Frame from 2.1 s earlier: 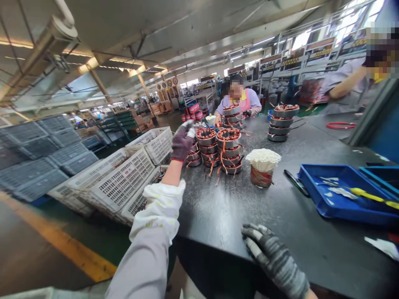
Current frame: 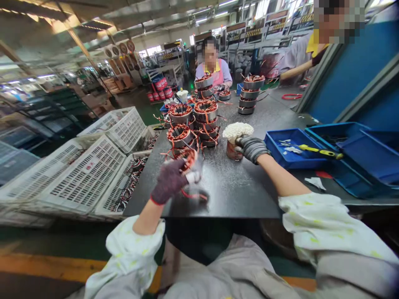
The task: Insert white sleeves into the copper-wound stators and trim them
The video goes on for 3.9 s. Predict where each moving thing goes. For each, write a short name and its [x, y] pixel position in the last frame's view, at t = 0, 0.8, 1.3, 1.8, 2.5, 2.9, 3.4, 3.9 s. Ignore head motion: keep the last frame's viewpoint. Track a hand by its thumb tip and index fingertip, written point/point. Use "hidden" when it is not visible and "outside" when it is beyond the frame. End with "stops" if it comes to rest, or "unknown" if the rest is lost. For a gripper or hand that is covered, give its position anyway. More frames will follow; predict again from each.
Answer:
copper-wound stator: [188, 162] [208, 187] [207, 183] [209, 186] [208, 180] [207, 174] [203, 184] [205, 184]
thin white sleeve: hidden hidden hidden hidden hidden [240, 177] [228, 188] [215, 200]
left hand: [197, 170]/[190, 167] [191, 178]/[198, 174] [209, 211]/[215, 199] [209, 198]/[213, 192] [214, 191]/[214, 183] [213, 184]/[212, 178] [209, 195]/[211, 188] [209, 197]/[211, 189]

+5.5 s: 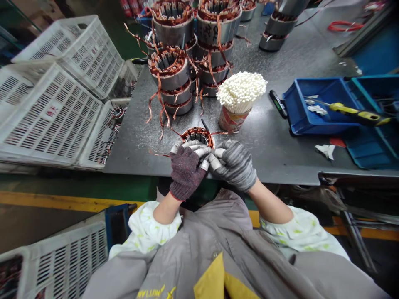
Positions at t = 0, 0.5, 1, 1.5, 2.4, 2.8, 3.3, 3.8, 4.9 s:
copper-wound stator: [197, 142] [196, 141] [208, 152] [204, 147] [203, 144] stops
thin white sleeve: [211, 152] [206, 154] [214, 148] [221, 125] [225, 119] stops
thin white sleeve: hidden hidden hidden hidden [244, 125] [217, 165] [215, 157] [215, 155] [217, 160]
left hand: [207, 159]/[209, 151] [202, 160]/[202, 153] [208, 170]/[212, 163] [206, 168]/[212, 163] [206, 159]/[210, 151] [208, 158]/[209, 153] [210, 155]/[214, 149] [210, 161]/[216, 151] [210, 161]/[210, 155]
right hand: [211, 160]/[213, 164] [216, 153]/[210, 159] [225, 143]/[217, 139] [214, 151]/[210, 154] [257, 148]/[259, 145] [227, 184]/[225, 187] [217, 158]/[219, 162] [215, 157]/[215, 159] [222, 156]/[218, 161]

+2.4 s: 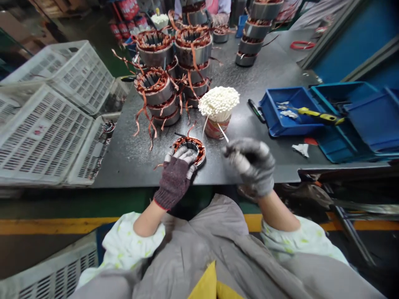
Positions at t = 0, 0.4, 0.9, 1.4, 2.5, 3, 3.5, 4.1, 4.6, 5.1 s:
thin white sleeve: [205, 126] [205, 126] [205, 126] [205, 126] [205, 126] [224, 136] [206, 129] [185, 120] [189, 118] [189, 118]
thin white sleeve: [223, 133] [202, 172] [200, 163] [200, 162] [202, 166] [228, 157] [211, 138] [201, 124] stops
thin white sleeve: hidden hidden hidden hidden hidden hidden hidden hidden [214, 147] [199, 156]
left hand: [192, 167]/[196, 158] [195, 165]/[195, 161] [196, 162]/[199, 156] [197, 168]/[202, 158] [197, 167]/[197, 162] [185, 170]/[192, 166] [190, 173]/[197, 167] [197, 169]/[199, 159] [194, 166]/[197, 157] [194, 167]/[196, 161]
right hand: [234, 152]/[235, 150] [213, 189]/[212, 191] [201, 165]/[204, 168] [200, 164]/[201, 166] [205, 162]/[204, 168] [200, 169]/[197, 165] [208, 151]/[205, 148] [245, 99]/[243, 107] [230, 180]/[223, 179] [216, 182]/[209, 184]

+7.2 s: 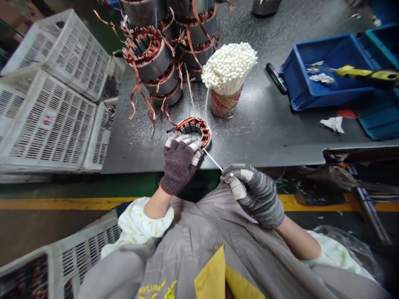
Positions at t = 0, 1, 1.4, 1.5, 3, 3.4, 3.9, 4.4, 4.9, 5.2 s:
thin white sleeve: [214, 161] [232, 157] [238, 150] [239, 150] [230, 158] [216, 158] [201, 147] stops
left hand: [200, 152]/[202, 144] [203, 155]/[209, 148] [202, 152]/[208, 140] [201, 151]/[205, 137] [200, 148]/[200, 137] [197, 148]/[197, 138] [196, 144]/[197, 137] [197, 151]/[201, 140] stops
right hand: [232, 178]/[227, 178] [209, 163]/[213, 157] [206, 150]/[213, 155] [206, 149]/[213, 155] [206, 148]/[209, 155] [204, 148]/[206, 155] [208, 153]/[205, 150] [200, 147]/[202, 147] [204, 145]/[209, 147] [204, 146]/[208, 148]

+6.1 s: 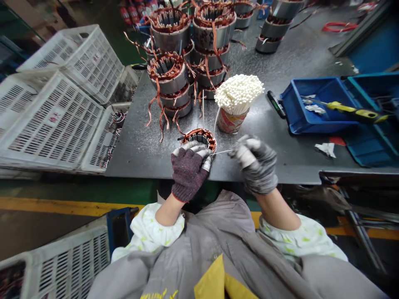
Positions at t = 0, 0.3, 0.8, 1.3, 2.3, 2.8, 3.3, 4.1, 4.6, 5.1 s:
copper-wound stator: [199, 145] [199, 145] [208, 149] [213, 147] [208, 143] [206, 145] [204, 150] [201, 151] [200, 152] [175, 158]
red-handled scissors: hidden hidden hidden hidden [303, 113] [281, 135] [252, 164] [242, 158] [239, 172] [238, 140]
thin white sleeve: [203, 107] [203, 107] [226, 121] [221, 115] [221, 115] [221, 115] [221, 115] [221, 115] hidden hidden
thin white sleeve: [217, 119] [217, 119] [236, 131] [229, 126] [229, 126] [229, 126] [229, 126] hidden hidden hidden
thin white sleeve: [223, 152] [213, 156] [207, 151] [202, 147] [202, 147] [202, 147] [202, 147] [202, 147] [202, 147] hidden
left hand: [209, 158]/[210, 151] [205, 160]/[207, 153] [212, 170]/[214, 165] [212, 160]/[211, 159] [206, 157]/[205, 155] [207, 160]/[207, 155] [199, 163]/[199, 160] [196, 161]/[198, 157] [186, 159]/[191, 150] [190, 167]/[181, 158]
right hand: [231, 146]/[227, 156] [212, 157]/[214, 162] [215, 154]/[212, 160] [307, 123]/[298, 119] [299, 118]/[311, 117] unknown

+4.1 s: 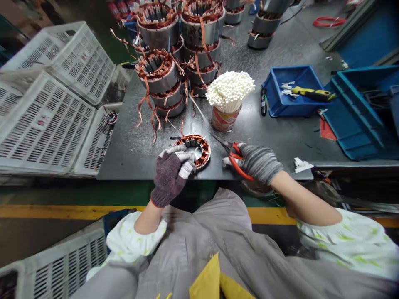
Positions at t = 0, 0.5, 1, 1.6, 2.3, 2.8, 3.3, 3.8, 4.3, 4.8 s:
copper-wound stator: [194, 152] [192, 153] [168, 159] [128, 131] stops
copper-wound stator: [158, 71] [158, 71] [158, 71] [158, 71] [185, 145] [193, 151] [188, 149] [192, 152] [192, 147] [192, 148]
red-handled scissors: [236, 157] [233, 171] [232, 139] [229, 129] [240, 130] stops
thin white sleeve: hidden hidden hidden hidden hidden hidden hidden hidden [229, 131] [205, 166]
left hand: [189, 162]/[192, 158] [178, 160]/[184, 151] [184, 168]/[175, 158] [146, 95]/[134, 75] [199, 162]/[191, 157] [186, 172]/[194, 163] [191, 183]/[200, 177] [196, 168]/[201, 160] [195, 162]/[199, 152] [197, 161]/[196, 149]
right hand: [225, 162]/[234, 156] [228, 174]/[236, 165] [219, 138]/[236, 136] [225, 137]/[228, 131] [203, 158]/[196, 148] [224, 142]/[218, 135] [192, 167]/[193, 162] [257, 86]/[257, 87] [252, 143]/[249, 140] [213, 180]/[207, 180]

